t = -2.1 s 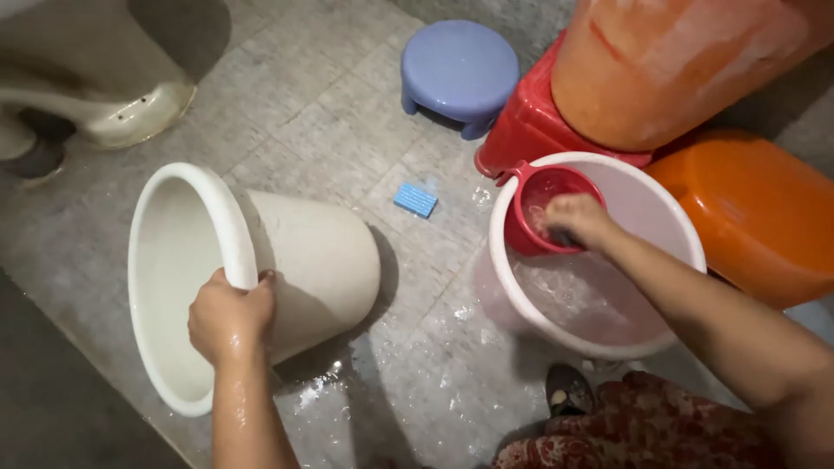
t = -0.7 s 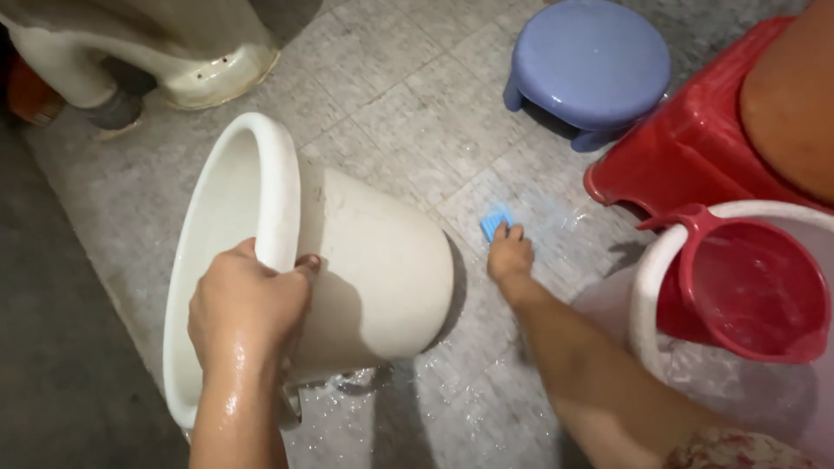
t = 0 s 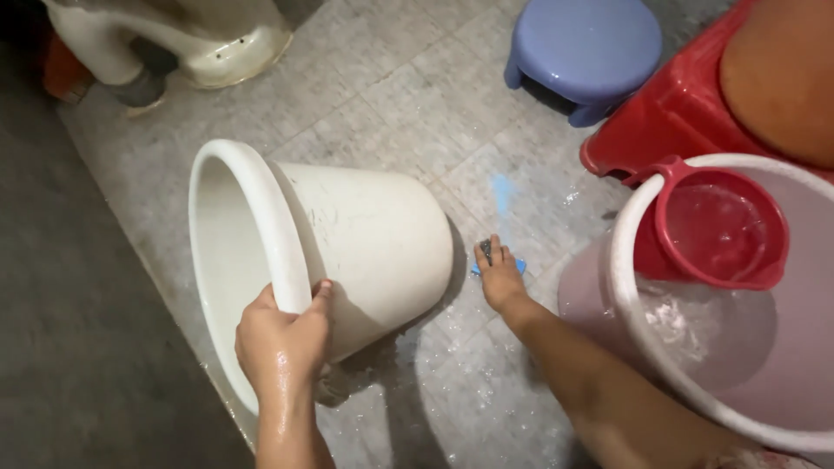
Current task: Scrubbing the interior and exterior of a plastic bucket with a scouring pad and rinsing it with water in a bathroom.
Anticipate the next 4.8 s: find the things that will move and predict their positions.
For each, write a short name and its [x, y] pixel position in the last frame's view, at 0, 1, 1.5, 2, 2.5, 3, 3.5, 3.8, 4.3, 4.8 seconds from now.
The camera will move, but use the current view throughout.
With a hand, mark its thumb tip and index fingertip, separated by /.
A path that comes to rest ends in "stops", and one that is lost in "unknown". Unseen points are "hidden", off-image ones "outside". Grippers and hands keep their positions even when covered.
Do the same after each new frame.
white plastic bucket: [323, 261] [379, 303] [362, 314] [368, 307] [362, 296] [354, 282] [352, 285] [351, 287] [347, 294] [346, 294]
steel wool scouring pad: [486, 248] [384, 202] [338, 198] [307, 240] [362, 367] hidden hidden hidden hidden [359, 251]
blue soap bar: [500, 267] [506, 287] stops
left hand: [327, 288]/[311, 291] [286, 283]/[275, 314] [261, 294]/[258, 326] [260, 297]/[261, 329] [262, 290]/[266, 320] [241, 293]/[269, 309] [263, 297]/[273, 314] [243, 303]/[269, 315] [260, 311]/[267, 321] [275, 315]/[270, 325]
right hand: [481, 280]/[476, 244] [380, 210]/[385, 191] [344, 205]/[330, 192] [337, 249]/[309, 233] [397, 357]/[361, 357] [287, 328]/[274, 287] [349, 178]/[358, 177] [270, 367]/[263, 309] [264, 194]/[269, 182] [367, 275]/[361, 241]

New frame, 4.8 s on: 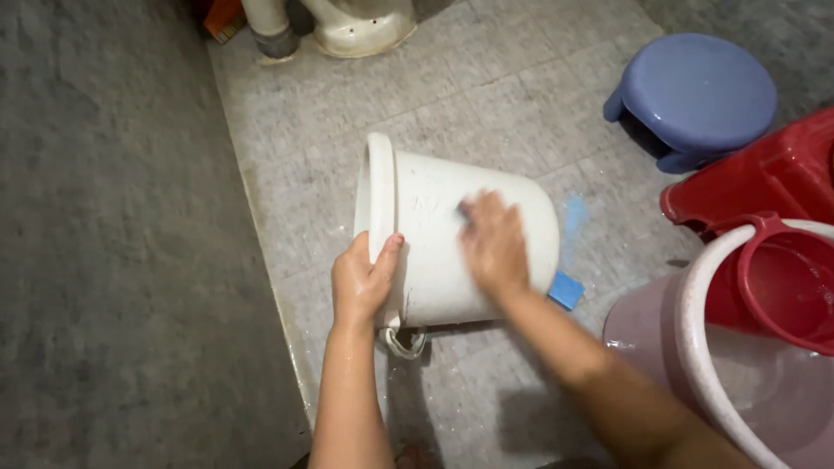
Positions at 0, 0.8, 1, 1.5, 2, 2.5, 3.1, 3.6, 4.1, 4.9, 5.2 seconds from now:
white plastic bucket: [453, 238] [455, 243] [461, 245] [457, 244] [440, 239] [430, 235] [434, 248] [457, 264] [456, 268] [454, 256] [451, 265]
steel wool scouring pad: [464, 211] [490, 173] [414, 219] [414, 196] [410, 187] [485, 228] [478, 212] [412, 195] [394, 173] [397, 287] [396, 185]
left hand: [398, 238]/[384, 247] [402, 269]/[384, 249] [393, 187]/[365, 179] [394, 187]/[372, 170] [389, 192]/[361, 173] [387, 204]/[353, 186] [383, 208]/[341, 194] [383, 209]/[351, 195] [385, 215]/[358, 192] [379, 216]/[356, 195] [384, 223]/[361, 197]
right hand: [463, 232]/[469, 202] [480, 178]/[483, 172] [430, 241]/[421, 222] [419, 206]/[416, 189] [414, 194]/[409, 188] [480, 235]/[482, 217] [475, 220]/[474, 206] [415, 200]/[409, 195] [397, 175]/[393, 172] [414, 295]/[404, 291] [397, 185]/[404, 184]

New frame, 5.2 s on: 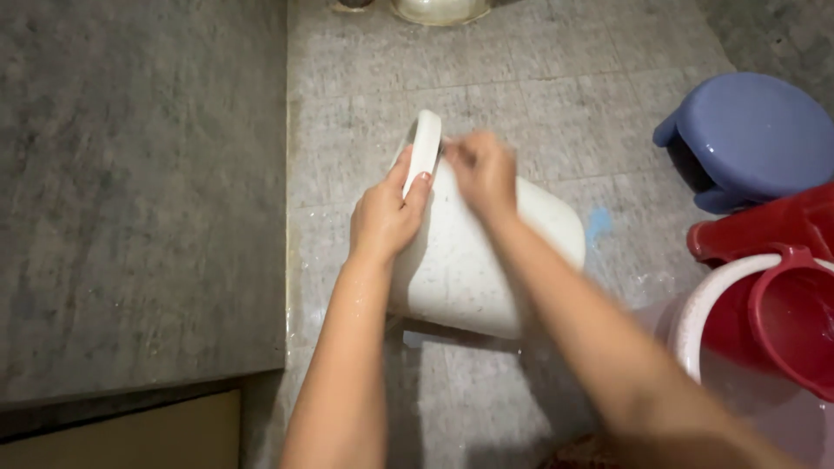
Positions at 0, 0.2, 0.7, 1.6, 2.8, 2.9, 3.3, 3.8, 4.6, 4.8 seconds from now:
white plastic bucket: [480, 241] [478, 237] [483, 247] [486, 251] [475, 253] [478, 250] [473, 210] [471, 217] [466, 223] [463, 218]
steel wool scouring pad: [446, 149] [441, 140] [462, 176] [513, 202] [414, 235] [417, 279] [428, 226] [442, 237] [458, 148] [425, 236]
left hand: [425, 178]/[409, 148] [421, 174]/[407, 146] [423, 184]/[408, 158] [422, 210]/[403, 187] [398, 215]/[395, 222] [405, 208]/[400, 182] [419, 210]/[402, 181] [414, 249]/[402, 179] stops
right hand: [448, 148]/[455, 150] [440, 142]/[437, 135] [471, 180]/[477, 186] [507, 214]/[515, 203] [424, 249]/[422, 234] [424, 284]/[422, 267] [430, 236]/[427, 224] [444, 245]/[445, 233] [456, 146]/[460, 144] [425, 252]/[423, 239]

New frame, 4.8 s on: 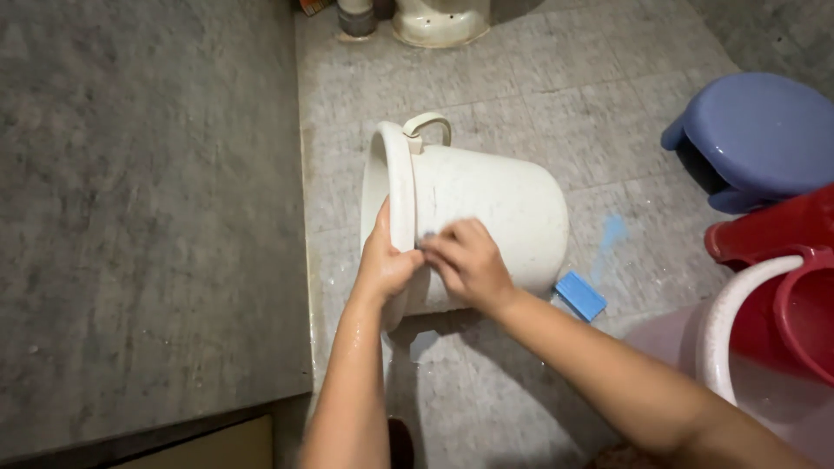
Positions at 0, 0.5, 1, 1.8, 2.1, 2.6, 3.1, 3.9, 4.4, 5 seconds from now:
white plastic bucket: [463, 221] [464, 226] [465, 229] [457, 224] [459, 226] [467, 218] [435, 223] [427, 219] [458, 234] [470, 233]
steel wool scouring pad: [427, 241] [415, 157] [409, 139] [398, 245] [400, 141] [451, 217] [520, 217] [498, 221] [539, 204] [456, 143]
left hand: [417, 252]/[403, 187] [424, 253]/[411, 194] [422, 257]/[413, 210] [419, 246]/[408, 215] [417, 256]/[410, 216] [475, 251]/[425, 216] [428, 217]/[381, 175] [421, 203]/[402, 213] [354, 206]/[341, 199] [453, 261]/[435, 234]
right hand: [429, 257]/[426, 244] [413, 162]/[412, 148] [411, 139]/[411, 135] [402, 238]/[400, 229] [401, 135]/[406, 133] [438, 222]/[440, 191] [517, 208]/[502, 208] [510, 211]/[500, 217] [539, 179]/[529, 203] [461, 126]/[456, 141]

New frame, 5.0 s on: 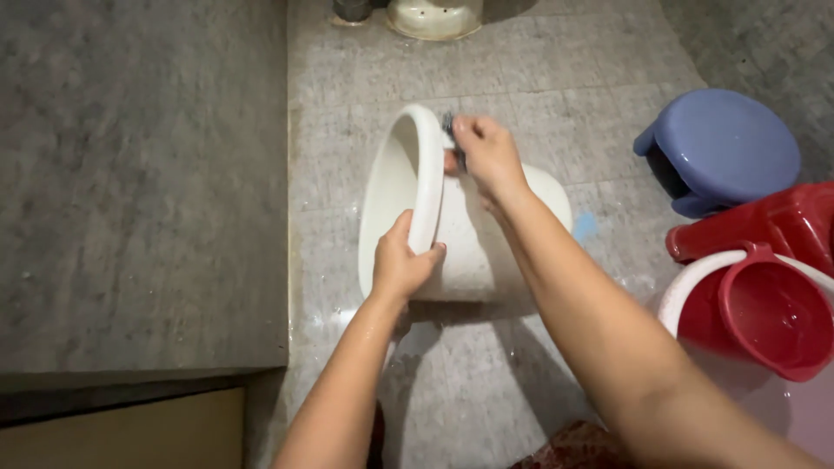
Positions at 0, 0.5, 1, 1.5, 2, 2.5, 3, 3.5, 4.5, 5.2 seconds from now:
white plastic bucket: [459, 219] [472, 214] [463, 217] [449, 221] [464, 221] [461, 204] [438, 198] [450, 206] [485, 233] [489, 221]
steel wool scouring pad: [452, 133] [417, 219] [429, 148] [417, 106] [425, 123] [419, 197] [413, 115] [411, 250] [452, 145] [418, 240]
left hand: [441, 245]/[425, 218] [433, 247]/[416, 222] [432, 249]/[416, 227] [430, 250]/[415, 228] [432, 243]/[415, 224] [422, 241]/[404, 213] [442, 253]/[426, 234] [425, 257]/[403, 232] [434, 261]/[421, 243] [434, 263]/[437, 242]
right hand: [458, 116]/[452, 131] [423, 219]/[421, 198] [436, 155]/[434, 145] [423, 106]/[424, 110] [428, 122]/[435, 123] [417, 201]/[415, 177] [408, 105]/[408, 101] [421, 244]/[417, 231] [440, 145]/[443, 146] [421, 240]/[412, 223]

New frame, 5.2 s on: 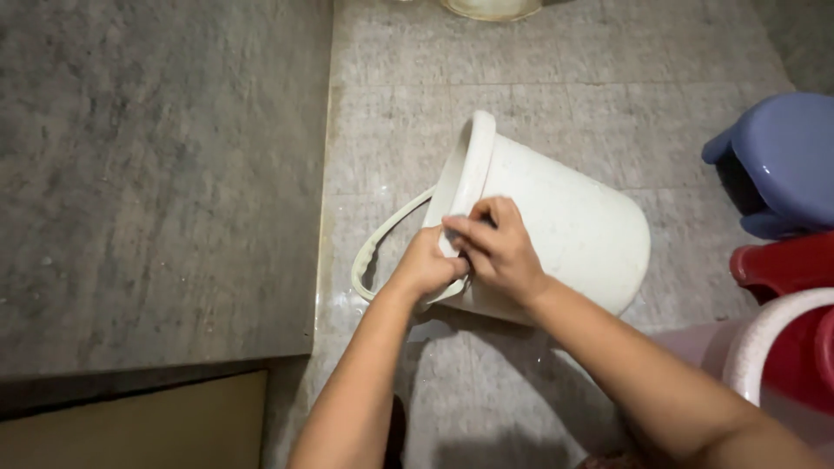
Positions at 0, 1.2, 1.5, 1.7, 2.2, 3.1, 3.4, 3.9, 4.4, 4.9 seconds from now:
white plastic bucket: [532, 224] [523, 218] [524, 226] [520, 225] [519, 227] [500, 244] [493, 226] [492, 217] [499, 222] [503, 222]
steel wool scouring pad: [455, 240] hidden hidden hidden [508, 145] [447, 175] [469, 255] [450, 229] [412, 146] hidden
left hand: [466, 264]/[472, 241] [466, 260]/[467, 238] [467, 260]/[468, 237] [468, 257]/[467, 232] [434, 269]/[386, 246] [492, 270]/[464, 271] [482, 279]/[462, 231] [480, 259]/[456, 217] [481, 264]/[452, 203] [484, 270]/[461, 215]
right hand: [458, 240]/[451, 221] [455, 226]/[446, 212] [477, 106]/[478, 103] [474, 132]/[479, 125] [488, 154]/[500, 122] [453, 189]/[449, 160] [478, 271]/[476, 243] [463, 243]/[450, 227] [426, 150]/[420, 143] [422, 168]/[421, 158]

